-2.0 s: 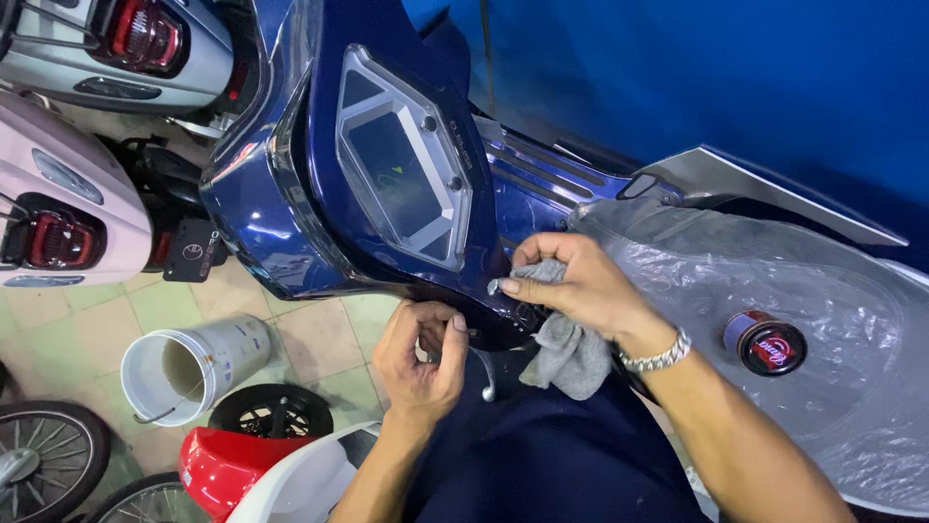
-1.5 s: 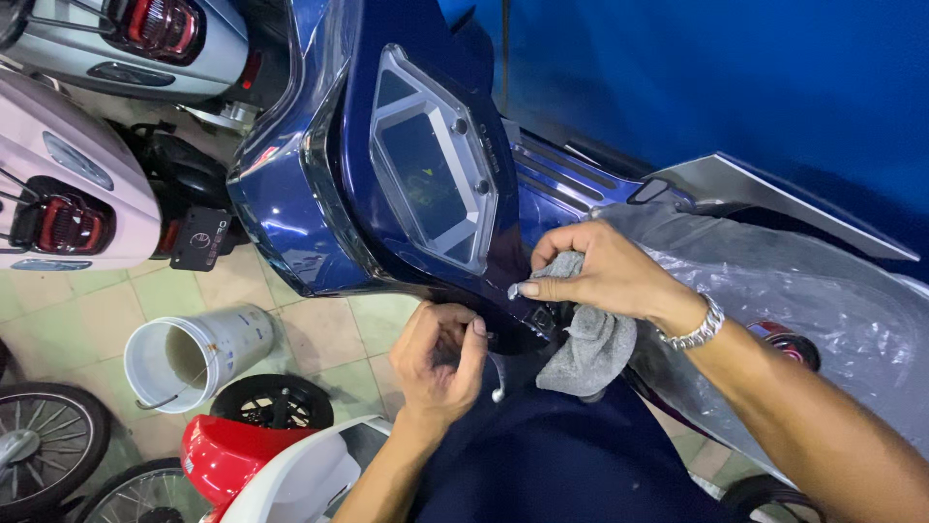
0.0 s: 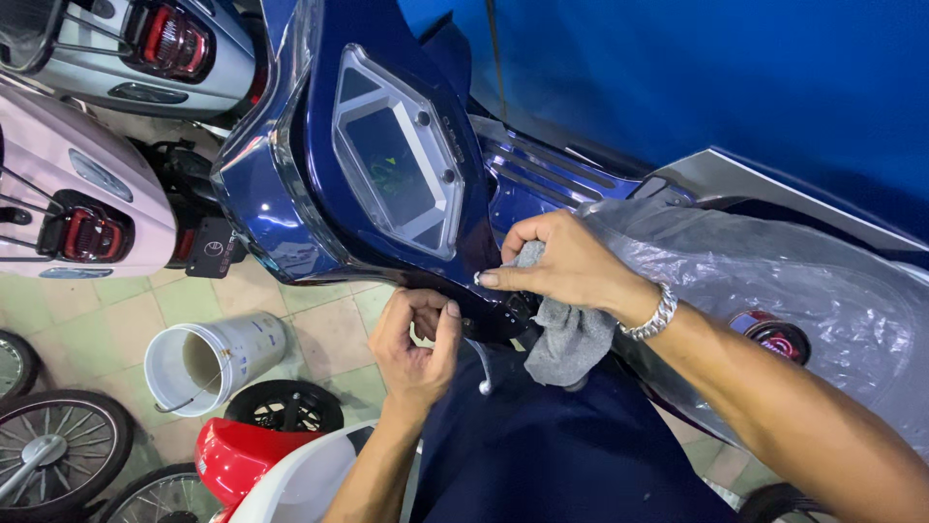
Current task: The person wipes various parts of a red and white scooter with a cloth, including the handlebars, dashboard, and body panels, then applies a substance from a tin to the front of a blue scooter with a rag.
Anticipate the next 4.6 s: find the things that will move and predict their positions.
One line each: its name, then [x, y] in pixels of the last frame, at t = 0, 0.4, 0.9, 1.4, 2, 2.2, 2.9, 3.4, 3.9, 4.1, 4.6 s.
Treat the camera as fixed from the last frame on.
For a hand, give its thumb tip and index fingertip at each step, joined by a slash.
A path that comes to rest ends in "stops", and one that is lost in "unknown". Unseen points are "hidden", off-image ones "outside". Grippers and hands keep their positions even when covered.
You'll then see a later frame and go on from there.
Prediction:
grey cloth rag: [566, 334] [564, 335] [558, 352] [564, 352] [550, 373] [511, 314] [671, 461] [858, 517] [854, 486] [860, 482] [773, 448]
small polish tin: [758, 331] [758, 331] [758, 331] [758, 331] [758, 331] [758, 331] [758, 331] [791, 358] [770, 356] [778, 363] [801, 353]
black tin lid with red label: [778, 344] [778, 344] [778, 344] [778, 344] [778, 344] [778, 344] [778, 344] [804, 352] [784, 357] [794, 365] [815, 342]
left hand: [449, 302]/[442, 306] [447, 300]/[439, 305] [483, 324]/[476, 302] [338, 317]/[335, 320] [359, 321]/[370, 311] [380, 327]/[391, 316] [650, 428]/[642, 437] [795, 408]/[868, 372] [779, 389]/[852, 352] [790, 393]/[852, 362] [816, 392]/[866, 353]
right hand: [488, 287]/[512, 274] [487, 288]/[512, 273] [494, 302]/[523, 289] [546, 292]/[542, 281] [507, 305]/[502, 292] [485, 305]/[479, 291] [646, 440]/[660, 422] [761, 399]/[862, 367] [745, 373]/[817, 335] [750, 370]/[823, 329] [779, 372]/[828, 333]

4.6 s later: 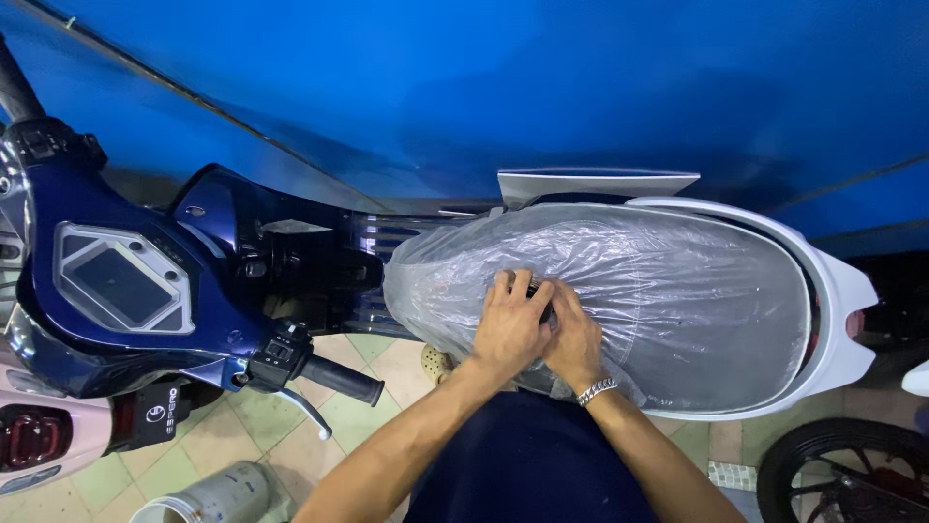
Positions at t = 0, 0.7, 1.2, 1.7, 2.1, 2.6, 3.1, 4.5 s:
grey cloth rag: [560, 386] [601, 375] [596, 351] [639, 328] [590, 354] [579, 356] [638, 306] [329, 346]
small polish tin: [540, 305] [526, 304] [533, 308] [534, 312] [531, 305] [534, 298] [533, 301] [513, 303]
black tin lid with red label: [531, 293] [454, 274] [443, 274] stops
left hand: [544, 329]/[549, 285] [508, 328]/[494, 268] [538, 342]/[525, 280] [542, 344]/[535, 280] [540, 340]/[523, 276] [543, 329]/[528, 269] [546, 330]/[535, 269] [307, 407]/[285, 405]
right hand: [539, 326]/[548, 282] [575, 334]/[572, 316] [575, 331]/[577, 313] [543, 318]/[552, 300] [562, 311]/[559, 295] [570, 306]/[564, 293] [547, 305]/[545, 291] [306, 350]/[307, 340]

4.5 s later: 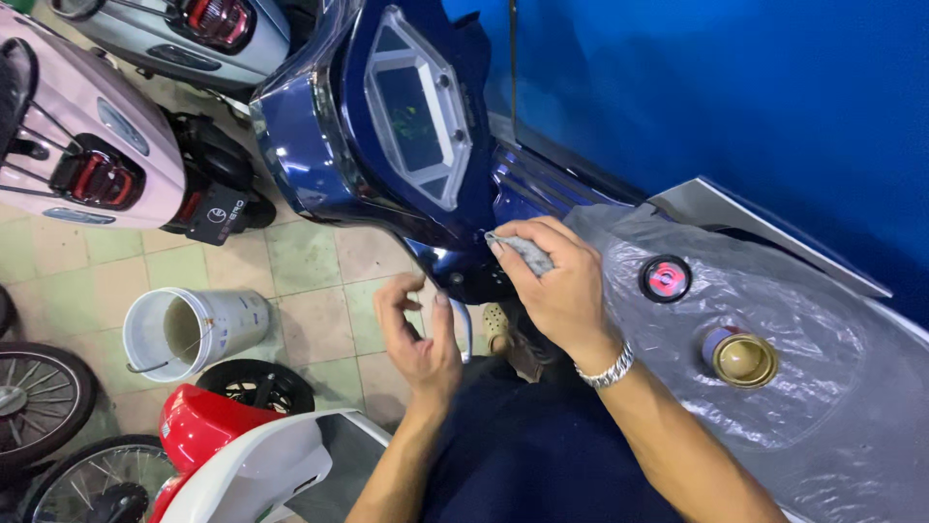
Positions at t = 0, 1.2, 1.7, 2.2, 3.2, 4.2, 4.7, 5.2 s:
grey cloth rag: [527, 256] [536, 253] [534, 248] [532, 248] [532, 253] [605, 273] [521, 255] [488, 233]
left hand: [443, 295]/[425, 282] [466, 254]/[437, 248] [469, 254]/[440, 248] [470, 252]/[439, 247] [468, 248]/[437, 242] [565, 315]/[556, 274] [483, 268]/[482, 245] [464, 257]/[458, 243]
right hand: [500, 245]/[503, 234] [510, 229]/[514, 225] [509, 233]/[511, 229] [512, 231]/[514, 227] [506, 231]/[508, 224] [675, 213]/[650, 213] [515, 259]/[522, 229] [491, 228]/[490, 206]

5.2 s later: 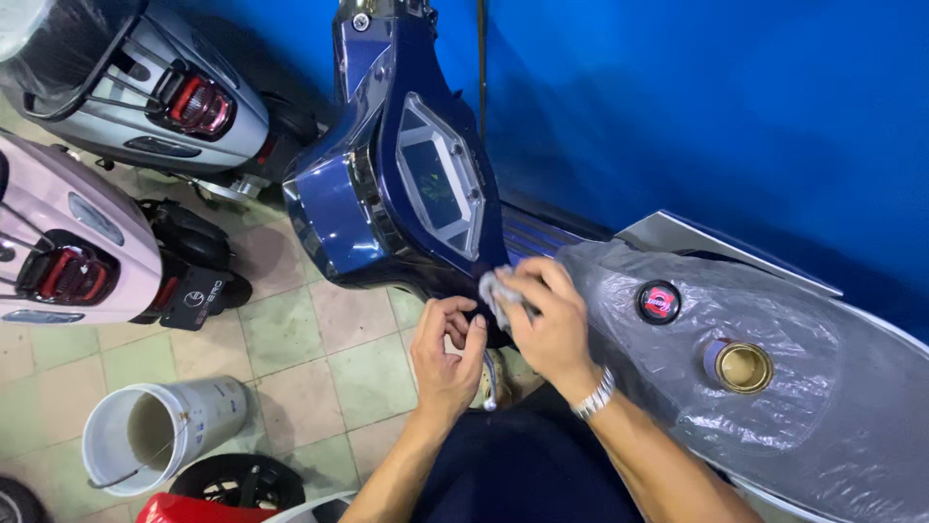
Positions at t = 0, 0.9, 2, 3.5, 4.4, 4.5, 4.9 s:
grey cloth rag: [499, 295] [505, 276] [503, 276] hidden [821, 499] [818, 497] [752, 427]
small polish tin: [737, 365] [737, 365] [737, 365] [797, 371] [766, 405] [759, 408] [772, 366]
black tin lid with red label: [658, 302] [658, 302] [658, 302] [763, 362] [740, 392] [738, 395] [757, 353]
left hand: [479, 318]/[472, 306] [477, 317]/[471, 310] [478, 318]/[473, 315] [769, 395]/[797, 345] [763, 347]/[731, 363] [758, 346]/[724, 366] [764, 318]/[739, 342]
right hand: [502, 290]/[499, 270] [503, 278]/[512, 266] [504, 273]/[512, 261] [746, 388]/[783, 340] [753, 414]/[736, 390] [748, 413]/[736, 390] [770, 374]/[750, 370]

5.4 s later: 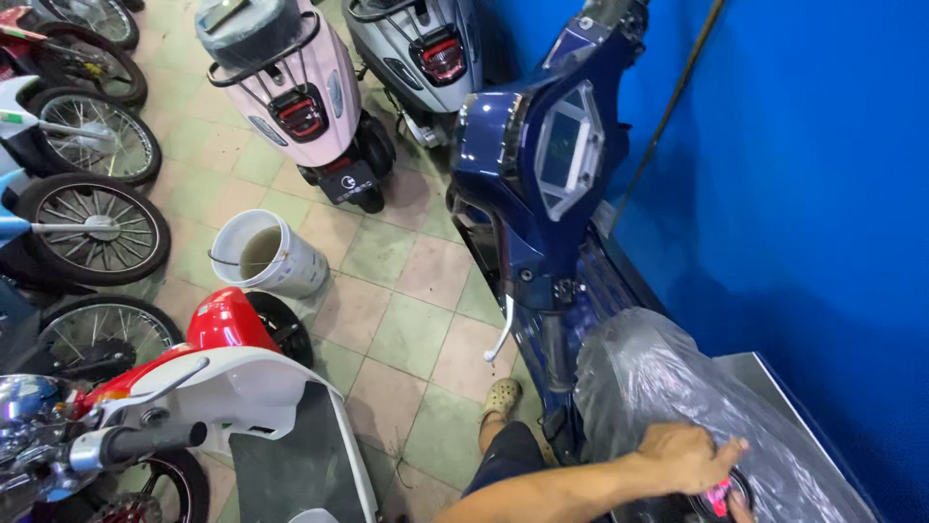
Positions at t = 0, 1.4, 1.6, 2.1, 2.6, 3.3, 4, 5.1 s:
grey cloth rag: hidden outside outside [507, 450] [436, 350] [315, 186] [295, 174] [261, 79]
small polish tin: [721, 498] [587, 442] [580, 493] [588, 416] [509, 328] [414, 196] [406, 128] [406, 128]
black tin lid with red label: [724, 494] [586, 436] [582, 490] [591, 414] [512, 325] [418, 191] [409, 118] [409, 118]
left hand: [742, 448]/[697, 469] [655, 500]/[661, 474] outside/[685, 512] [520, 418]/[546, 367] [379, 273]/[397, 279] [281, 238]/[293, 236] [261, 195]/[263, 207] [245, 208]/[251, 215]
right hand: [707, 468]/[694, 459] outside/[614, 516] outside [587, 429]/[590, 401] [488, 324]/[487, 310] [327, 161]/[331, 175] [305, 149]/[311, 160] [287, 87]/[277, 62]

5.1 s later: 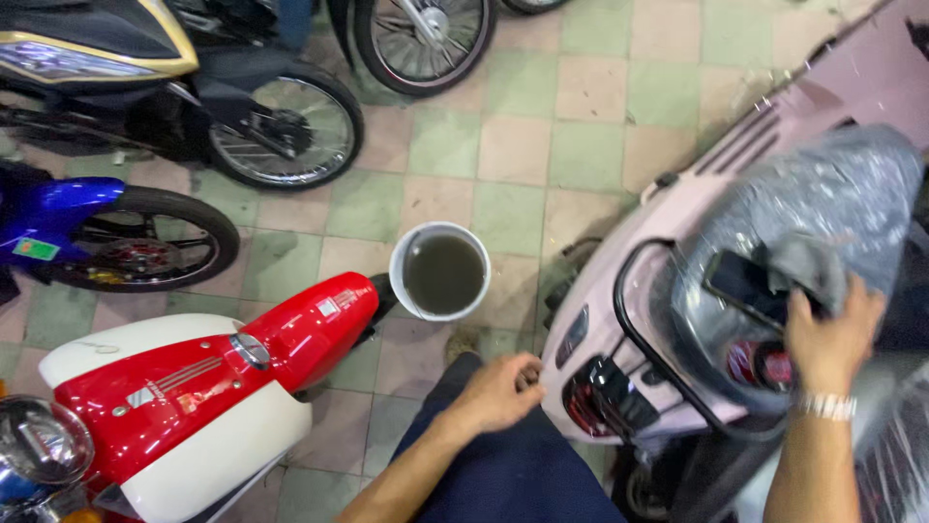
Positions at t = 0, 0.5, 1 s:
grey cloth rag: [810, 269] [813, 304] hidden
left hand: [542, 388]/[537, 367] [549, 360]/[547, 341] [456, 279]/[454, 269]
right hand: [801, 301]/[858, 281] [701, 264]/[699, 255] [455, 270]/[450, 255]

